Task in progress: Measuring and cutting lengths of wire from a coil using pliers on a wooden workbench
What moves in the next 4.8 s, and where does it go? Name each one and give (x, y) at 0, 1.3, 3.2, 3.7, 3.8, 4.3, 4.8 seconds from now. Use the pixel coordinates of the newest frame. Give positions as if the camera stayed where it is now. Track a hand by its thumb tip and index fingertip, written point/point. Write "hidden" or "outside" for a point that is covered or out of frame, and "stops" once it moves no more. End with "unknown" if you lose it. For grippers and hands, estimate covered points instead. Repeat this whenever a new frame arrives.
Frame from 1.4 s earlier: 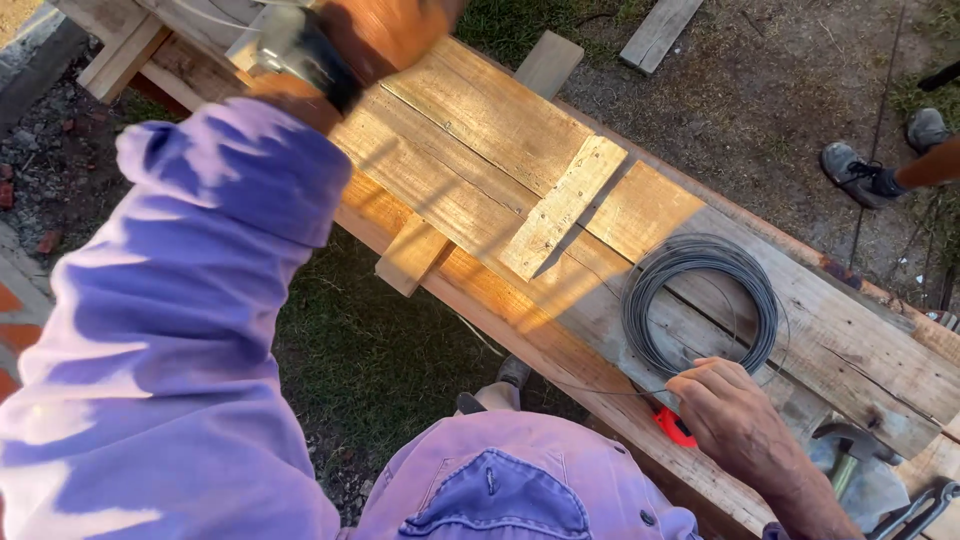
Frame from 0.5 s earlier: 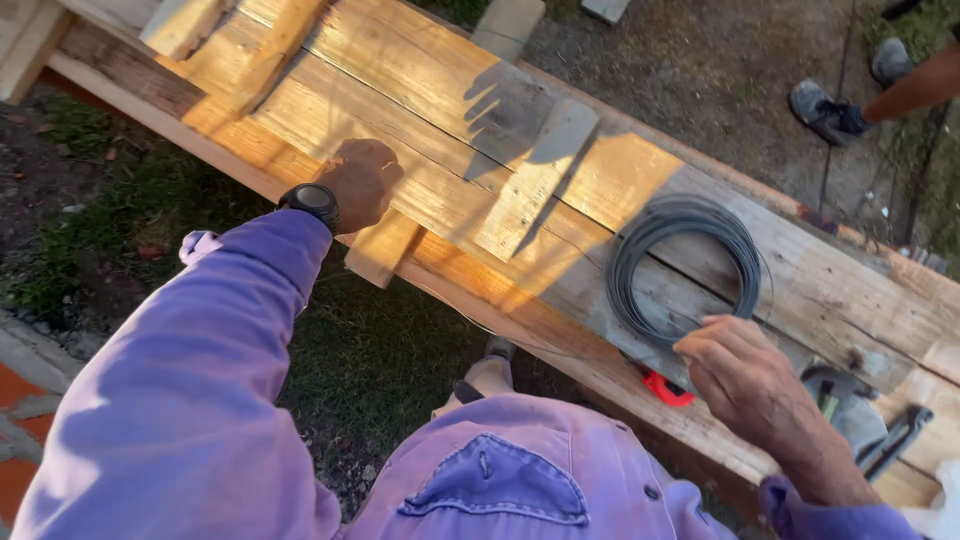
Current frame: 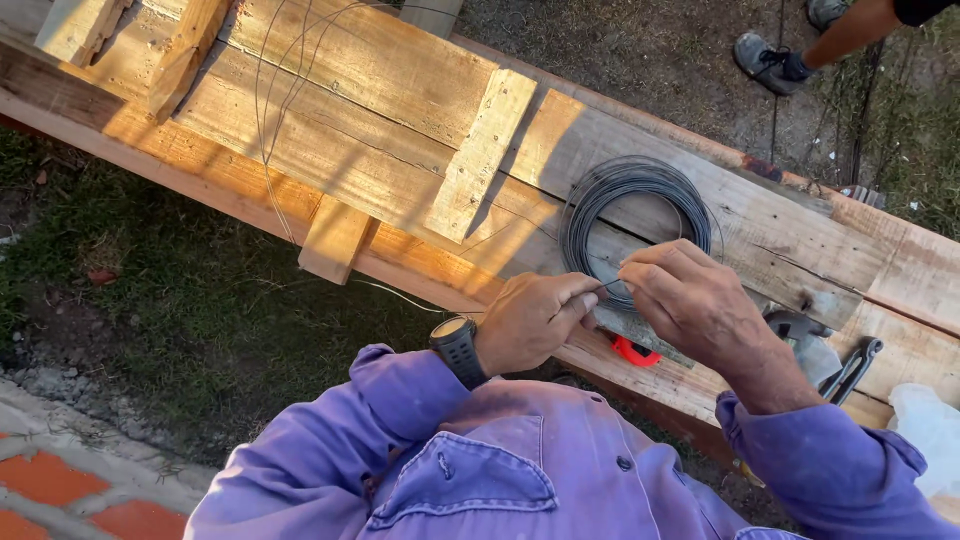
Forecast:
long strand of thin gray wire: (605, 285) (662, 276) (624, 272) (794, 249) (810, 269) (860, 382) (949, 429)
left hand: (595, 294)/(609, 291) (684, 274)/(677, 265) (558, 230)/(469, 266) outside/(930, 217) outside/(957, 230) (927, 348)/(914, 321) (926, 454)/(899, 428)
right hand: (628, 279)/(620, 275) (647, 302)/(665, 250) (871, 272)/(946, 216) (745, 359)/(732, 353) (758, 379)/(743, 366) (842, 412)/(835, 377) outside

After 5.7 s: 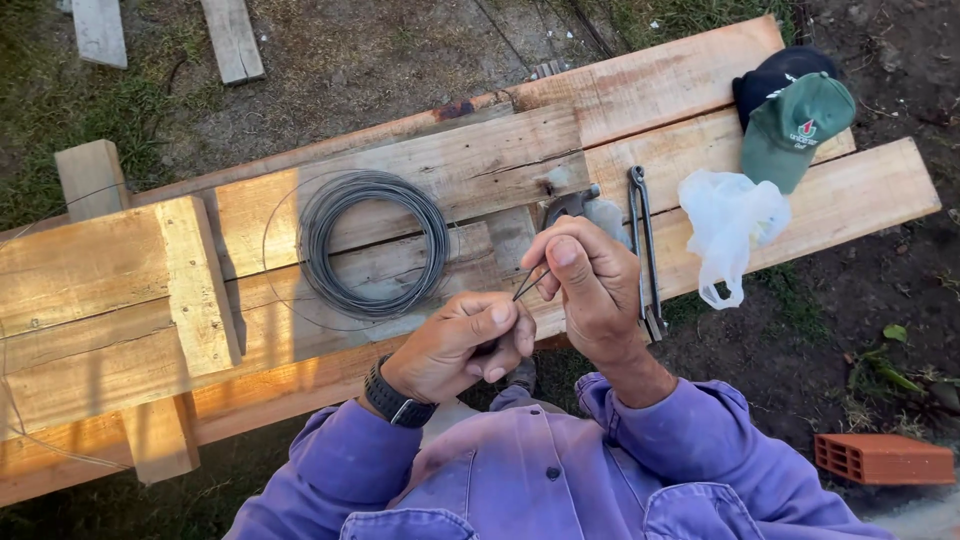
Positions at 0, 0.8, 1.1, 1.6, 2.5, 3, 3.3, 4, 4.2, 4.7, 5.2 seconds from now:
long steel cutting pliers: (643, 251) (643, 251) (650, 243) (643, 371) (542, 455) (521, 452) (538, 442) (536, 439) (550, 437) (550, 427) (562, 416)
long strand of thin gray wire: (528, 282) (454, 310) (415, 369) (461, 401) (435, 431) (437, 430) (446, 423) (438, 426) (437, 424) (437, 420) (442, 417)
left hand: (511, 299)/(529, 344) (440, 321)/(456, 323) (399, 381)/(421, 380) (442, 414)/(459, 398) (411, 441)/(453, 422) (414, 442)/(452, 426) (415, 431)/(459, 423) (411, 435)/(450, 423) (409, 434)/(447, 420) (412, 429)/(452, 413) (415, 426)/(456, 415)
right hand: (562, 243)/(530, 263) (630, 266)/(660, 247) (633, 260)/(656, 249) (649, 352)/(643, 379) (649, 462)/(627, 405) (627, 443)/(613, 385) (625, 429)/(638, 403) (620, 429)/(621, 402) (638, 428)/(635, 412) (620, 418)/(639, 401) (611, 407)/(664, 405)

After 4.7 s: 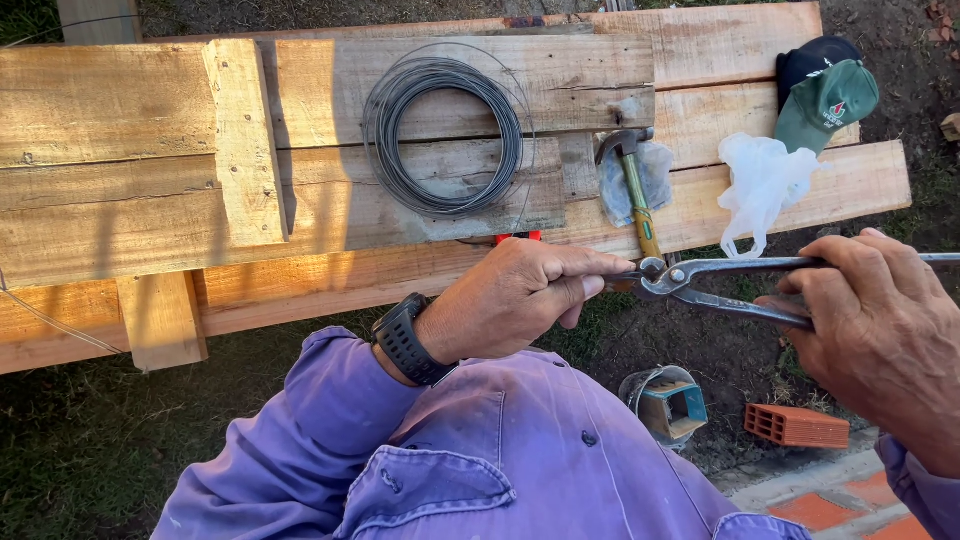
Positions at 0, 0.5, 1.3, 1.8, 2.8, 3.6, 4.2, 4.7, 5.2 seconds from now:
long steel cutting pliers: (746, 285) (745, 283) (730, 310) (729, 238) (681, 221) stops
long strand of thin gray wire: (619, 276) (623, 274) (605, 302) (557, 243) (330, 200) (590, 139) (525, 142) (548, 184) (563, 168)
left hand: (593, 283)/(633, 272) (593, 281)/(632, 276) (584, 307)/(580, 311) (540, 250)/(531, 260) (248, 145)/(327, 163) (465, 282)/(463, 257) (452, 157)/(432, 170) (448, 211)/(485, 194) (526, 193)/(521, 195)
right hand: (769, 300)/(798, 282) (755, 292)/(819, 287) (762, 321)/(766, 289) (729, 259)/(750, 269) (523, 312)/(474, 317) (563, 90)/(530, 111) (574, 143)/(583, 176) (603, 205)/(589, 172) (617, 159)/(619, 152)

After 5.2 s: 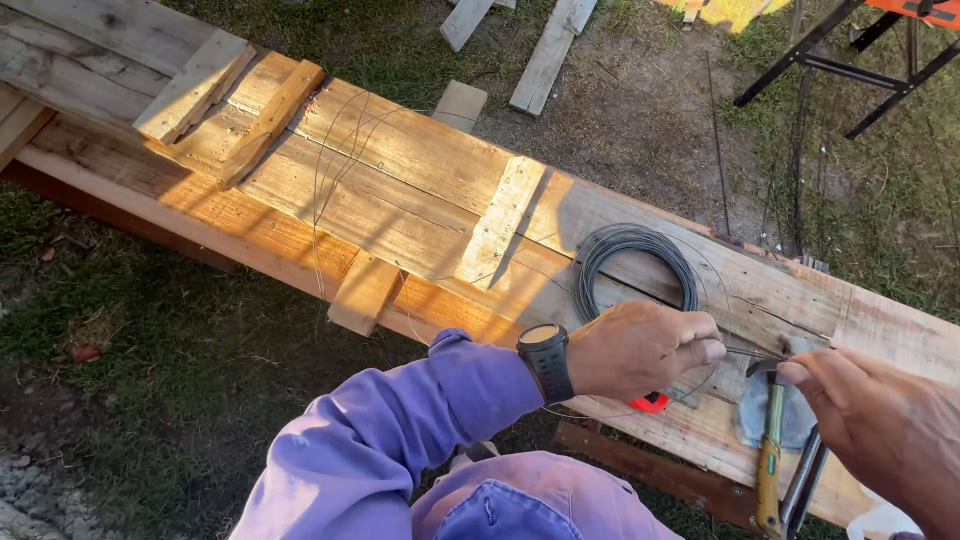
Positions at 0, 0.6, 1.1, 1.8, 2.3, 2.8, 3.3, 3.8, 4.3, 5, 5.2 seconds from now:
long strand of thin gray wire: (746, 353) (751, 346) (761, 356) (769, 362) (791, 392) (806, 390) (794, 394) (689, 240) (604, 184) (547, 169) (533, 164)
left hand: (718, 352)/(704, 353) (720, 353)/(687, 339) (691, 334)/(658, 326) (710, 347)/(649, 357) (739, 360)/(675, 377) (715, 359)/(650, 356) (752, 379)/(693, 378) (710, 192)/(682, 248) (605, 143)/(597, 199) (542, 174)/(549, 213) (528, 183)/(539, 224)
right hand: (792, 370)/(793, 367) (806, 371)/(813, 376) (844, 400)/(878, 446) (862, 405)/(903, 440) (789, 397)/(787, 406) (935, 469)/(941, 487) (871, 434)/(866, 417) (684, 341)/(647, 326) (661, 340)/(656, 359) (639, 343)/(634, 344) (646, 348)/(639, 345)

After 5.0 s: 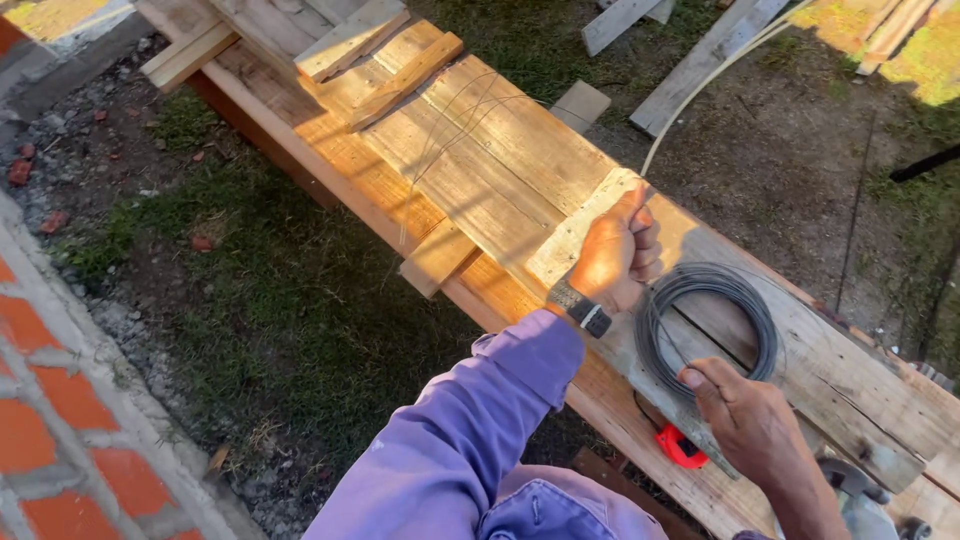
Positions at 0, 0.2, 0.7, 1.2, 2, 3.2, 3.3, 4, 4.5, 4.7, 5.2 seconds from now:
long steel cutting pliers: (914, 531) (914, 531) (914, 531) (914, 531) (914, 531) outside outside (881, 530) (903, 530) (851, 505) (846, 495)
long strand of thin gray wire: (645, 180) (632, 172) (645, 193) (701, 247) (734, 256) (787, 266) (794, 270) (791, 256) (796, 257) (813, 266) (839, 279)
left hand: (638, 183)/(634, 223) (621, 188)/(620, 231) (636, 205)/(641, 241) (695, 247)/(711, 289) (723, 263)/(715, 308) (787, 262)/(757, 309) (793, 265)/(766, 313) (791, 253)/(757, 300) (794, 254)/(760, 302) (812, 265)/(775, 311) (839, 279)/(793, 327)
right hand: (689, 380)/(684, 381) (695, 387)/(689, 382) (702, 401)/(706, 385) (736, 395)/(720, 380) outside outside outside/(735, 531) outside/(735, 537) outside/(722, 515) (724, 538)/(703, 498) (719, 522)/(706, 516)

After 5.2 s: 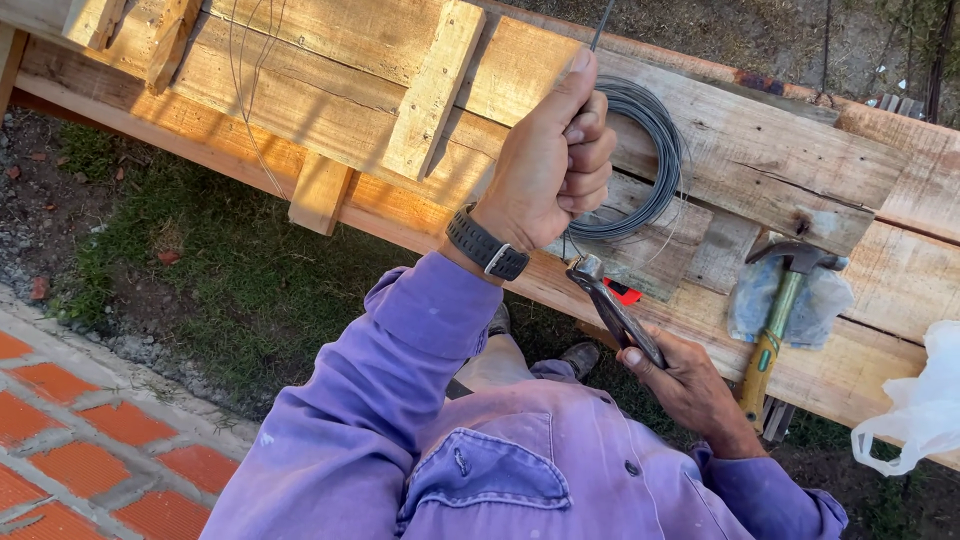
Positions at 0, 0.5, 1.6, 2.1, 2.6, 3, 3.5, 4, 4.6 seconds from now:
long steel cutting pliers: (617, 318) (618, 316) hidden (535, 358) (540, 330) (567, 335) (601, 330) (607, 339) (805, 407)
long strand of thin gray wire: (591, 51) (614, 68) (565, 162) (487, 150) (436, 60) (483, 69) (462, 106) (625, 180) (359, 67)
left hand: (586, 53)/(571, 135) (606, 76)/(593, 152) (552, 189)/(529, 238) (481, 163)/(476, 217) (422, 71)/(446, 146) (472, 83)/(491, 162) (462, 118)/(501, 181) (617, 155)/(603, 223) (382, 99)/(403, 162)

